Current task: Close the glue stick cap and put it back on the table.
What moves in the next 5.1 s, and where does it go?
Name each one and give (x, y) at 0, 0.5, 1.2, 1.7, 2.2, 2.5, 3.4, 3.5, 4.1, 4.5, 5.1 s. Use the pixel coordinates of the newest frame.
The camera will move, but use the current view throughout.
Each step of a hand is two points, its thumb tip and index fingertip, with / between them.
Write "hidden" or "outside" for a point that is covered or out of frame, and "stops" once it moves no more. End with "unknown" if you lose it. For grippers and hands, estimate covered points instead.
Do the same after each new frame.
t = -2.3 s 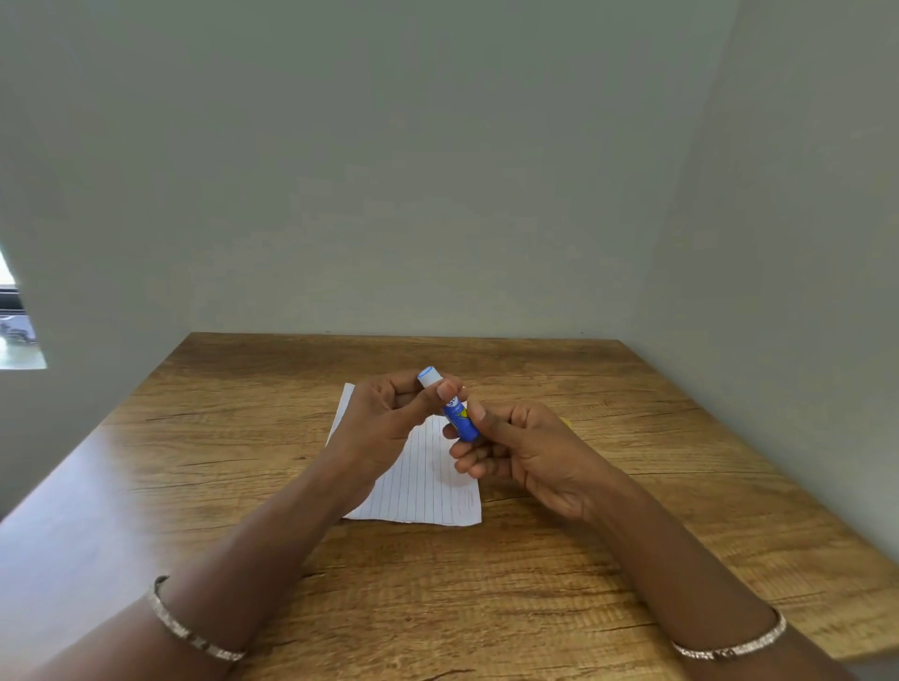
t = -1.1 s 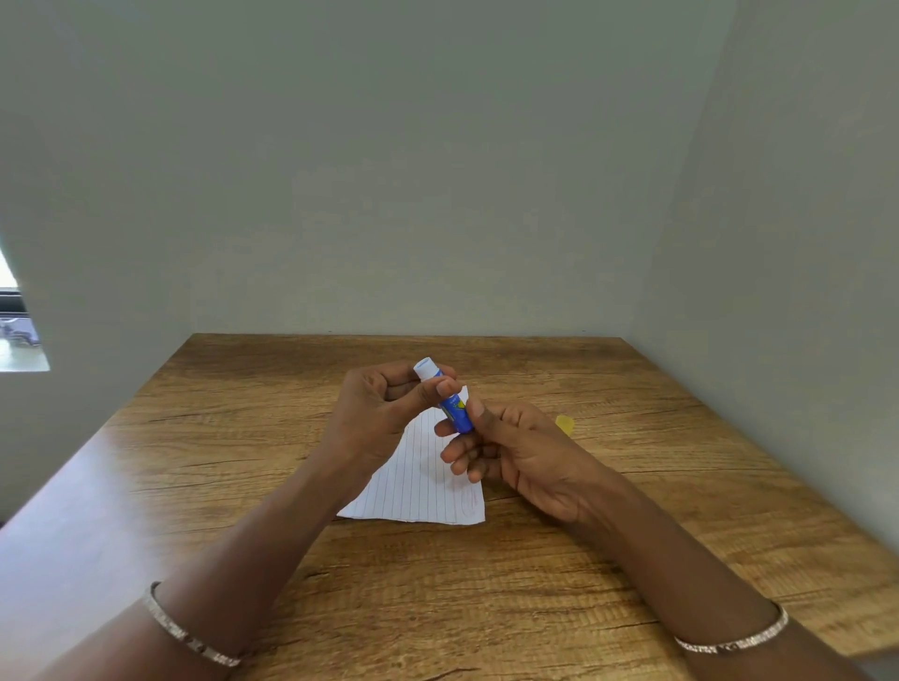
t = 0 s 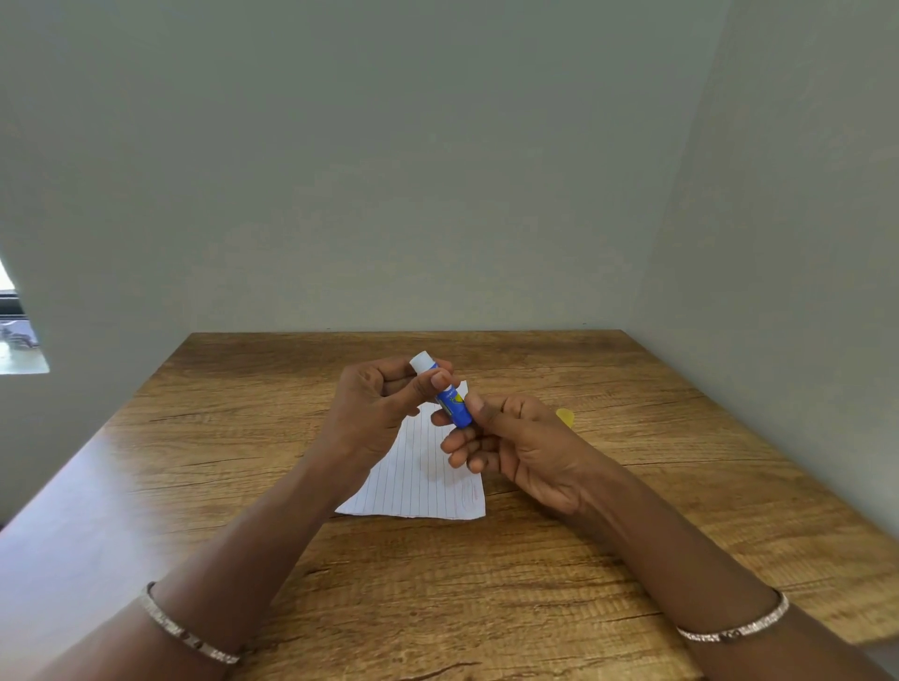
right hand: (468, 396)/(438, 419) (464, 393)/(434, 415) (468, 398)/(451, 407) (459, 430)/(460, 405) (462, 413)/(456, 402) (467, 405)/(452, 411) (468, 398)/(451, 409) (472, 391)/(445, 410) (469, 397)/(443, 410) (467, 395)/(450, 403) (465, 386)/(442, 400)

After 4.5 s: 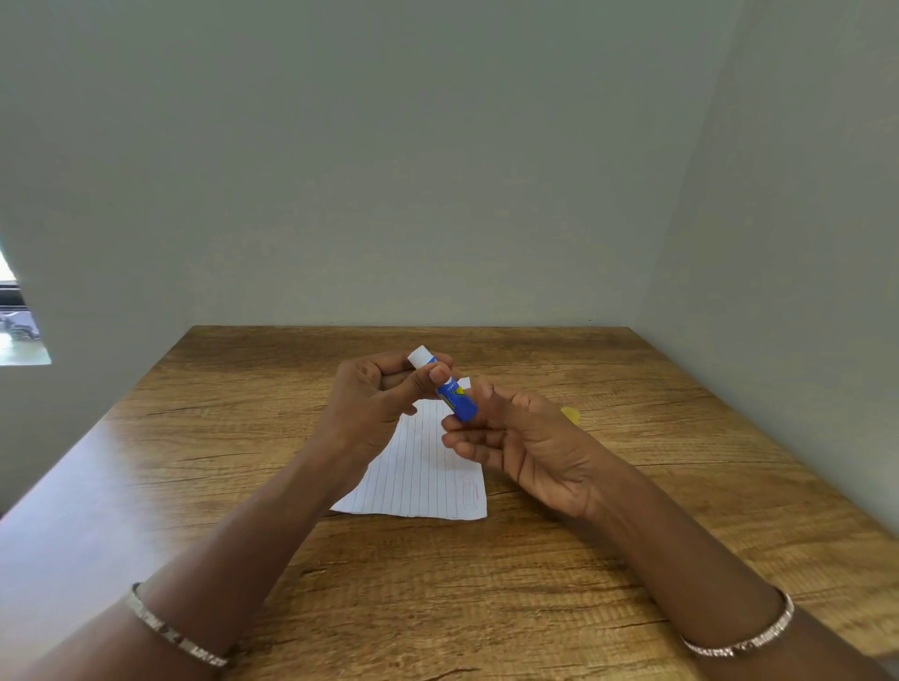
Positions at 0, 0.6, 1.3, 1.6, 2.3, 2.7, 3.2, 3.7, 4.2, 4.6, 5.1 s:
blue glue stick: (444, 385) (442, 381) (438, 383) (444, 384) (439, 381) (442, 380) (440, 380) (430, 391) (457, 412) (466, 422) (464, 418)
yellow glue stick cap: (570, 417) (570, 417) (570, 417) (570, 417) (570, 417) (570, 417) (570, 417) (552, 397) (533, 376) (506, 375) (483, 376)
left hand: (442, 368)/(449, 363) (440, 367)/(447, 363) (439, 367)/(447, 364) (441, 370)/(448, 365) (437, 367)/(446, 363) (439, 368)/(448, 363) (436, 365)/(447, 364) (438, 363)/(461, 367) (474, 418)/(473, 395) (481, 419)/(480, 408) (469, 403)/(484, 407)
right hand: (469, 393)/(452, 401) (468, 383)/(444, 398) (467, 395)/(452, 402) (456, 412)/(460, 403) (468, 389)/(448, 401) (467, 409)/(469, 403) (460, 409)/(460, 409) (541, 411)/(556, 377) (520, 381)/(521, 360) (510, 369)/(511, 363) (462, 420)/(478, 362)

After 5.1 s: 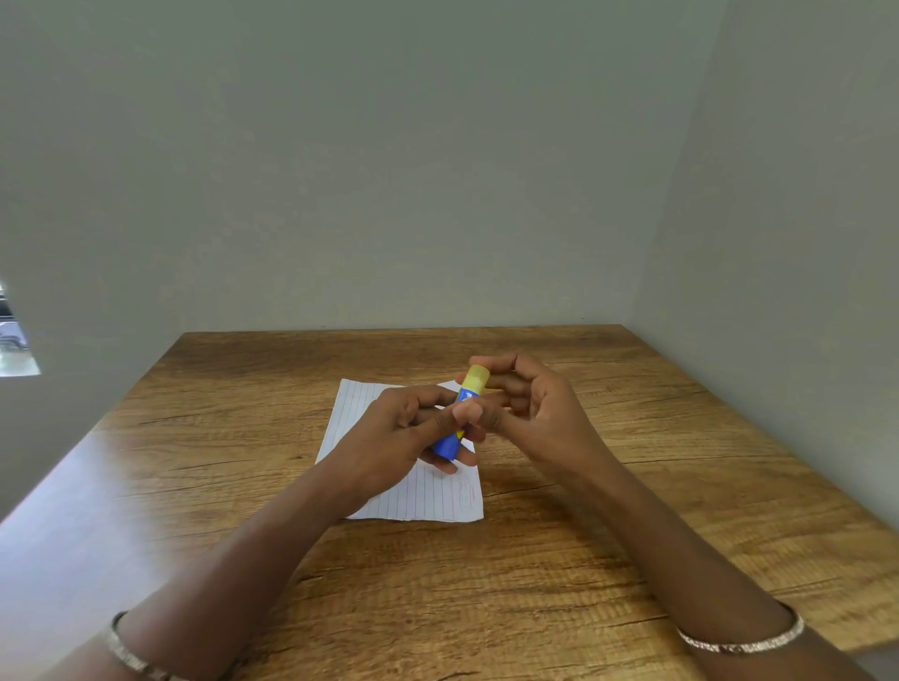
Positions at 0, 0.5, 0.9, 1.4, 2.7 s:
blue glue stick: (458, 420) (462, 418) (461, 416) (480, 411) (593, 408)
yellow glue stick cap: (476, 378) (473, 375) (473, 374) (505, 371) (608, 381)
left hand: (463, 404)/(478, 408) (464, 404)/(483, 407) (462, 404)/(481, 406) (471, 407)/(490, 412) (483, 448)/(463, 421)
right hand: (456, 422)/(471, 363) (441, 464)/(467, 365) (441, 460)/(467, 367) (493, 372)/(477, 380) (563, 431)/(591, 395)

